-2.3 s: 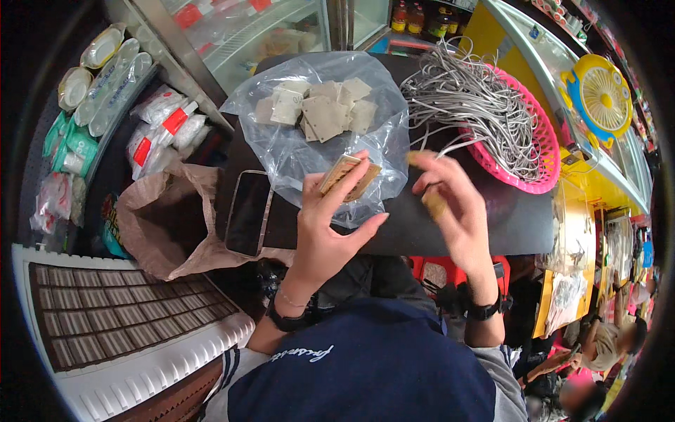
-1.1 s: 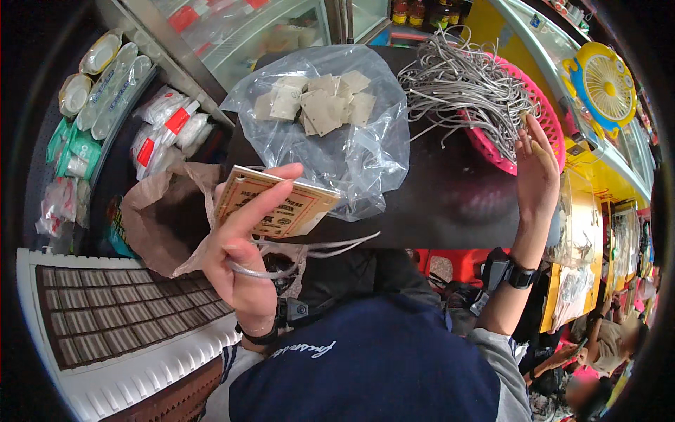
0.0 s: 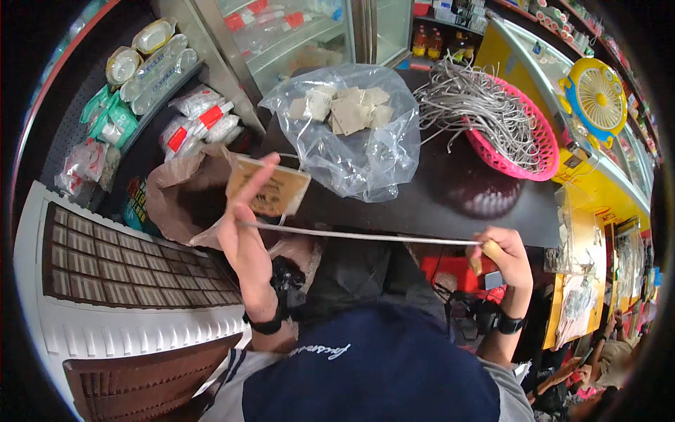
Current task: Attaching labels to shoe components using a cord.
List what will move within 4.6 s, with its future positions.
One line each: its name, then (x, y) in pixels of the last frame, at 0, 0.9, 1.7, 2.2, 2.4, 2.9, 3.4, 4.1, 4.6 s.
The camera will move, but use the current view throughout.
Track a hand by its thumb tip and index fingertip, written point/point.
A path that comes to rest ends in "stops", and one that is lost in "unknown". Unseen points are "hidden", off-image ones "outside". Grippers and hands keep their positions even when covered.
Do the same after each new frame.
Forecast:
stack of brown printed label tags: (270, 188) (381, 236) (394, 247) (397, 249) (396, 247) (393, 239) (398, 237) (387, 231) (379, 217)
single grey cord: (364, 236) (439, 250) hidden hidden hidden hidden hidden (418, 248) (419, 237)
left hand: (235, 209)/(268, 165) (400, 251)/(395, 213) (413, 265)/(414, 231) (415, 268)/(416, 233) (414, 266)/(414, 232) (410, 254)/(410, 226) (410, 248)/(411, 224) (400, 243)/(405, 222) (391, 235)/(390, 215)
right hand: (480, 243)/(475, 257) (470, 264)/(481, 258) (439, 259)/(440, 250) (434, 266)/(436, 256) (434, 264)/(429, 257) (435, 257)/(435, 240) (436, 246)/(436, 242) (405, 265)/(406, 242) (421, 247)/(411, 252)

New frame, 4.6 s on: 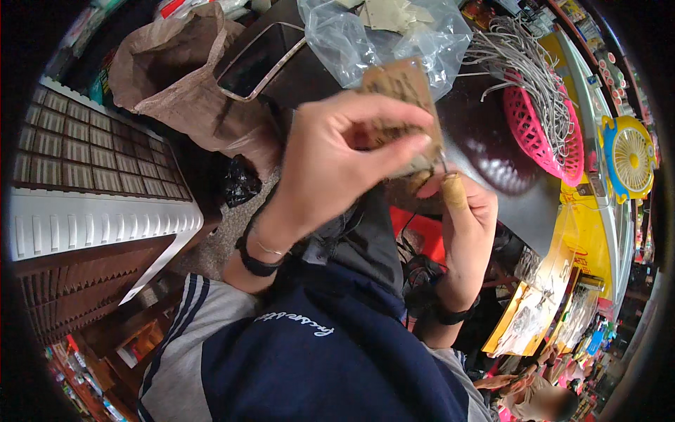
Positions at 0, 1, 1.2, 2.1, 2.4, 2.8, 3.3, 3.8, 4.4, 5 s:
stack of brown printed label tags: (401, 114) (220, 55) (283, 69) (225, 56) (209, 57) (199, 59) (222, 56) (403, 113) (413, 156) (413, 144)
single grey cord: (443, 167) (313, 152) (346, 148) (339, 148) (331, 148) (325, 146) (322, 151) (444, 161) (436, 192) (479, 211)
left hand: (409, 147)/(418, 117) (240, 48)/(217, 33) (329, 80)/(308, 42) (253, 49)/(233, 31) (238, 46)/(214, 34) (226, 47)/(203, 38) (258, 52)/(229, 32) (433, 170)/(421, 105) (415, 208)/(422, 173) (420, 184)/(437, 124)
right hand: (442, 180)/(422, 184) (394, 236)/(384, 242) (383, 214)/(380, 191) (414, 230)/(393, 265) (412, 236)/(391, 267) (412, 244)/(394, 269) (400, 235)/(392, 226) (424, 182)/(446, 161) (452, 196)/(450, 183) (561, 275)/(533, 269)

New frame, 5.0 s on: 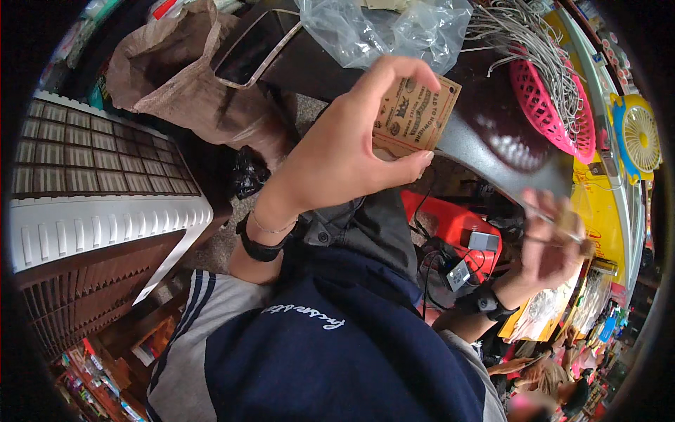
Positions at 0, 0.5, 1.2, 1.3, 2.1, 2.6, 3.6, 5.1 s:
stack of brown printed label tags: (416, 116) (441, 158) (438, 151) (438, 151) (445, 165) (441, 157) (425, 179) (428, 124)
single grey cord: (490, 185) (489, 206) (467, 214) (467, 215) (476, 225) (469, 213) (512, 188) (472, 179)
left hand: (426, 159)/(438, 94) (426, 213)/(473, 124) (421, 216)/(445, 73) (422, 216)/(441, 70) (425, 223)/(435, 64) (424, 207)/(439, 80) (406, 213)/(454, 142) (427, 173)/(432, 69)
right hand: (580, 253)/(551, 248) (578, 206)/(580, 177) (473, 187)/(478, 166) (471, 188)/(476, 168) (464, 191)/(453, 177) (468, 199)/(471, 171) (613, 202)/(607, 178) (541, 209)/(557, 174)

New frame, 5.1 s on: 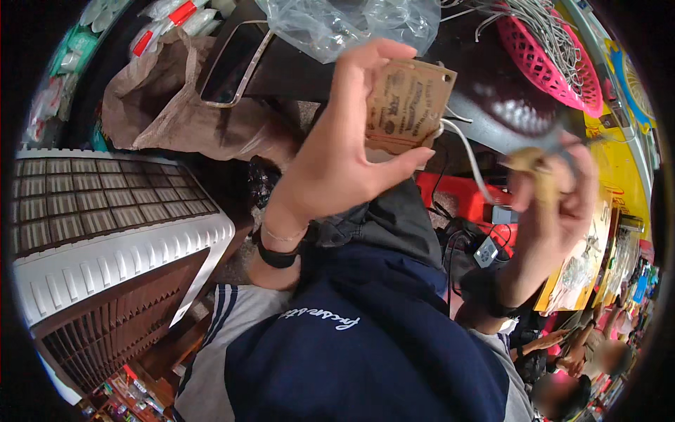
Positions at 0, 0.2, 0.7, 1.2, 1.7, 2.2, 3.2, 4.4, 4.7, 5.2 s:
stack of brown printed label tags: (409, 105) (430, 115) (420, 108) (433, 115) (450, 122) (468, 137) (429, 157) (415, 137) (423, 135) (423, 130)
single grey cord: (469, 156) (459, 140) (477, 147) (462, 129) (478, 149) (478, 92) (514, 152) (440, 164) (447, 147) (483, 116)
left hand: (421, 157)/(398, 46) (436, 162)/(421, 58) (440, 154)/(416, 59) (449, 157)/(423, 67) (459, 166)/(443, 84) (440, 163)/(472, 127) (408, 182)/(435, 127) (419, 175)/(422, 84) (424, 170)/(430, 118) (421, 173)/(432, 139)
right hand: (552, 178)/(565, 134) (479, 148)/(477, 129) (498, 160)/(511, 147) (466, 148)/(481, 133) (465, 149)/(481, 139) (476, 159)/(469, 138) (604, 156)/(601, 139) (438, 172)/(446, 163) (453, 171)/(458, 163) (555, 156)/(548, 141)

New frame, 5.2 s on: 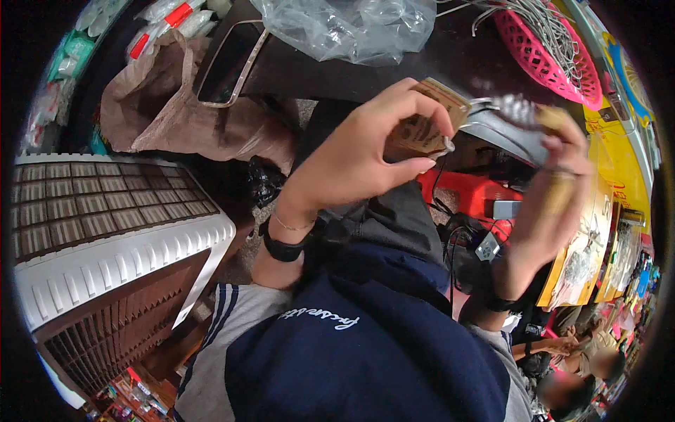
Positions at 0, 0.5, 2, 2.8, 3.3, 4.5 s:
stack of brown printed label tags: (427, 124) (424, 135) (433, 145) (435, 140) (437, 142) (441, 158)
single grey cord: (487, 111) (517, 158) (455, 171) (460, 174) (463, 171) (548, 159)
left hand: (426, 168)/(437, 134) (417, 179)/(433, 138) (425, 206)/(447, 99) (424, 190)/(454, 99) (426, 194)/(453, 97) (424, 184)/(458, 136)
right hand: (559, 152)/(552, 137) (648, 217)/(650, 187) (477, 160)/(481, 138) (482, 149)/(471, 125) (488, 147)/(481, 135) (654, 185)/(649, 154)

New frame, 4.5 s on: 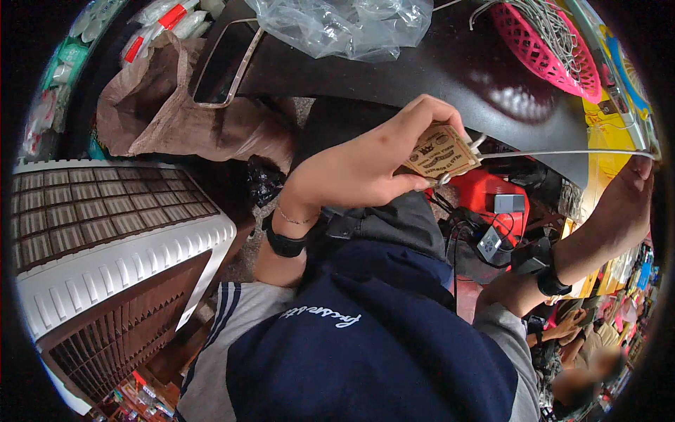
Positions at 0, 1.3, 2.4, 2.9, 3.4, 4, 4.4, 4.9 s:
stack of brown printed label tags: (439, 154) (416, 115) (455, 136) (442, 149) (432, 147) (434, 152) (436, 153) (431, 121)
single grey cord: (548, 152) (469, 141) (495, 121) (490, 142) (470, 147) (467, 97) (477, 105) (494, 101)
left hand: (423, 180)/(456, 131) (426, 156)/(427, 86) (439, 157)/(472, 116) (425, 164)/(452, 127) (423, 192)/(444, 108) (431, 194)/(453, 98) (442, 184)/(463, 146) (440, 168)/(447, 98)

